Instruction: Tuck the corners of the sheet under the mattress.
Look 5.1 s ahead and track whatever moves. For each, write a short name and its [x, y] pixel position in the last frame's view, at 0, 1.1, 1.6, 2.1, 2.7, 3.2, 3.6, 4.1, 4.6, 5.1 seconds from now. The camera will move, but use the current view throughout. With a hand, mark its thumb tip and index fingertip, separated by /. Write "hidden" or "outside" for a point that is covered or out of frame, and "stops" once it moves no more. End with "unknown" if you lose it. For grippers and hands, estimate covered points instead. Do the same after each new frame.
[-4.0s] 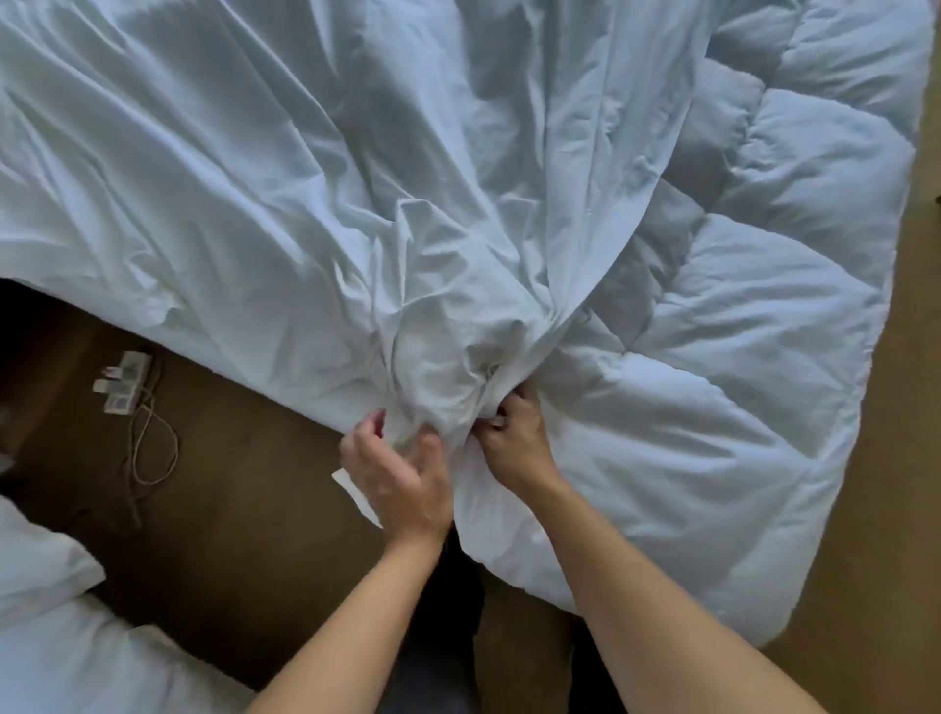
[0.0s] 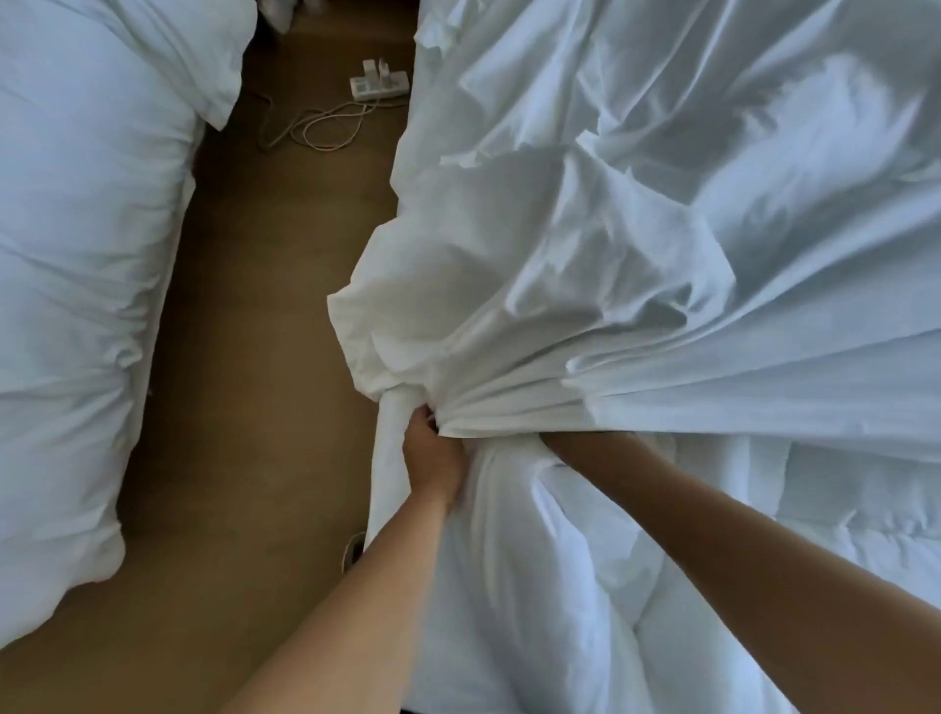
white duvet cover: [676, 221] [643, 222] [728, 180] [752, 176] [732, 212] [765, 199] [718, 186] [668, 172] [627, 160] [596, 190]
white quilted duvet: [632, 589] [666, 502] [767, 548] [745, 612] [735, 677] [627, 565] [610, 538] [590, 506] [572, 477] [572, 491]
left hand: [460, 409]/[452, 398] [439, 365]/[440, 379] [533, 465]/[532, 450] [446, 401]/[446, 397] [504, 569]/[495, 519] [519, 333]/[459, 313] unknown
right hand: [495, 398]/[477, 370] [447, 382]/[472, 371] [545, 402]/[547, 405] [530, 475]/[530, 467] [509, 485]/[512, 488] [578, 315]/[631, 265] unknown

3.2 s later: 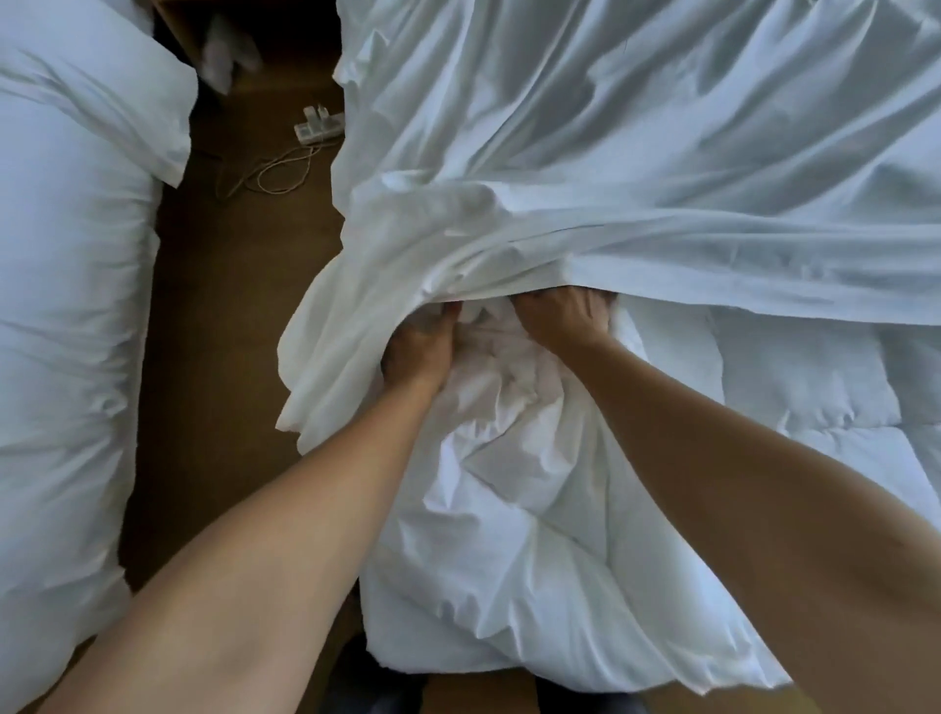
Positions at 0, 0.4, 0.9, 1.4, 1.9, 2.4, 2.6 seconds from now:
white duvet cover: [632, 147] [597, 145] [559, 143] [527, 141] [507, 170] [524, 180] [529, 179]
white quilted duvet: [588, 486] [571, 466] [551, 444] [532, 424] [532, 433] [532, 461] [539, 450]

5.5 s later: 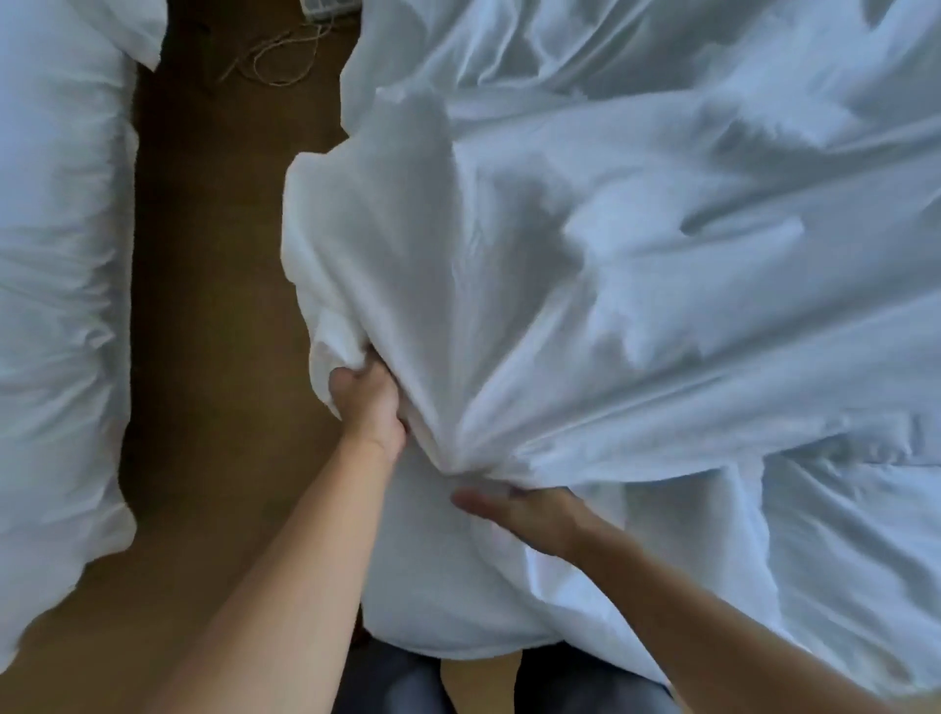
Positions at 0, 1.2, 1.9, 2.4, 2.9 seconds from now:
white duvet cover: [632, 250] outside outside outside outside
white quilted duvet: [720, 559] outside outside outside outside
left hand: [387, 338]/[382, 350] [935, 645]/[848, 546] outside outside outside
right hand: [460, 477]/[464, 459] outside/[888, 663] outside outside outside

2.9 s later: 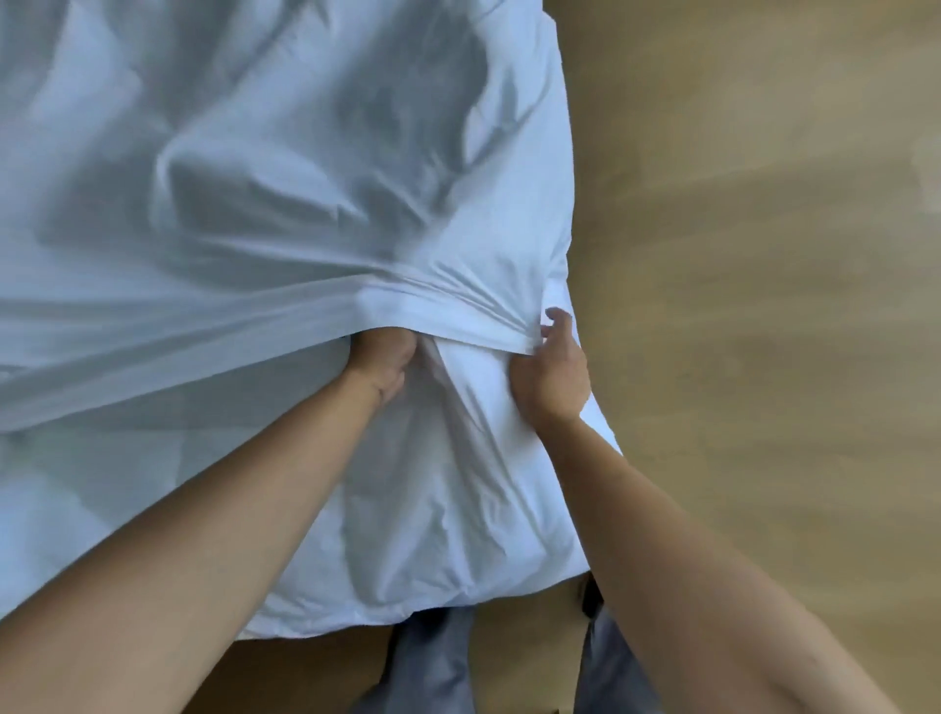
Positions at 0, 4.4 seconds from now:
white duvet cover: [279, 177] [227, 186]
white quilted duvet: [412, 501] [523, 451]
left hand: [420, 313]/[412, 291] [468, 380]/[430, 374]
right hand: [530, 355]/[538, 321] [555, 265]/[554, 289]

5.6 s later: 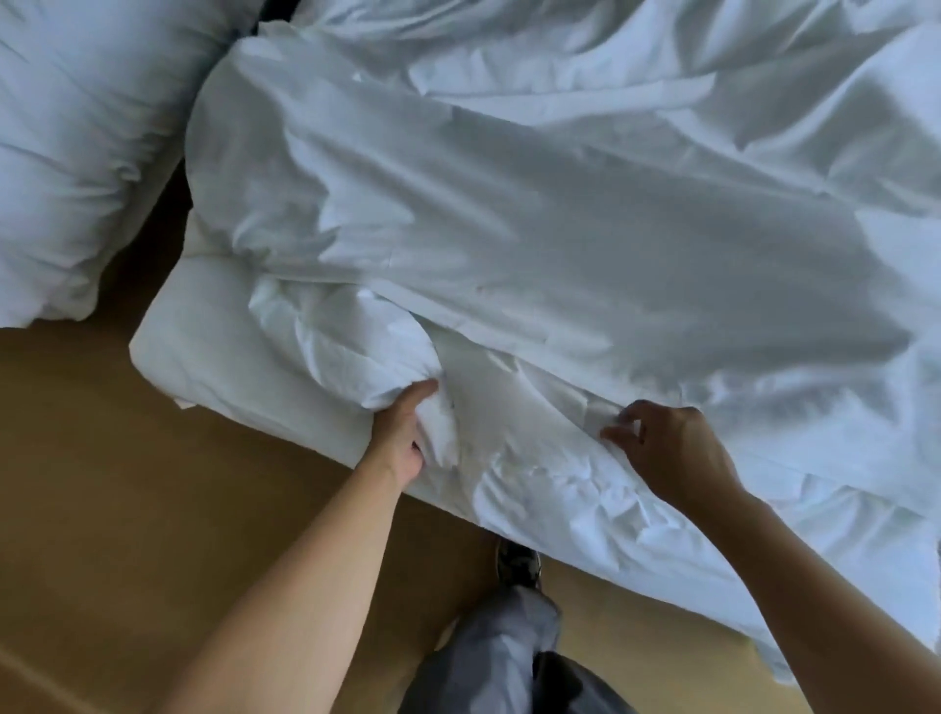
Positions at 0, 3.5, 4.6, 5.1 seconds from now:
white duvet cover: [588, 221] outside outside outside
white quilted duvet: [515, 434] [541, 84] [484, 75] [486, 104]
left hand: [442, 384]/[436, 381] outside/[511, 8] [439, 125]/[442, 139] [442, 138]/[451, 150]
right hand: [604, 428]/[625, 421] [734, 138]/[717, 165] [555, 151]/[662, 90] outside

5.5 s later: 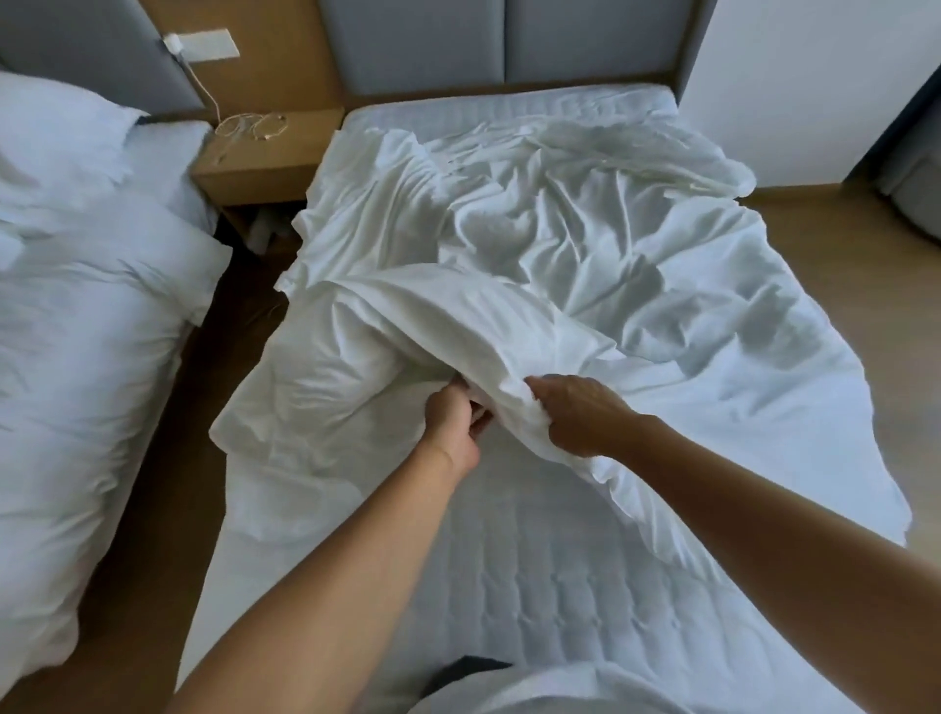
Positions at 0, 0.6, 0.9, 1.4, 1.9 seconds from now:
white duvet cover: [559, 294] [560, 301] [524, 285] [466, 294] [426, 365]
left hand: [478, 380]/[489, 371] [468, 408]/[446, 337] [485, 402]/[469, 350] [289, 426]/[271, 430] [284, 500]/[284, 500]
right hand: [556, 415]/[536, 405] [525, 418]/[526, 408] [543, 415]/[543, 404] [541, 441]/[539, 437] [550, 532]/[553, 532]

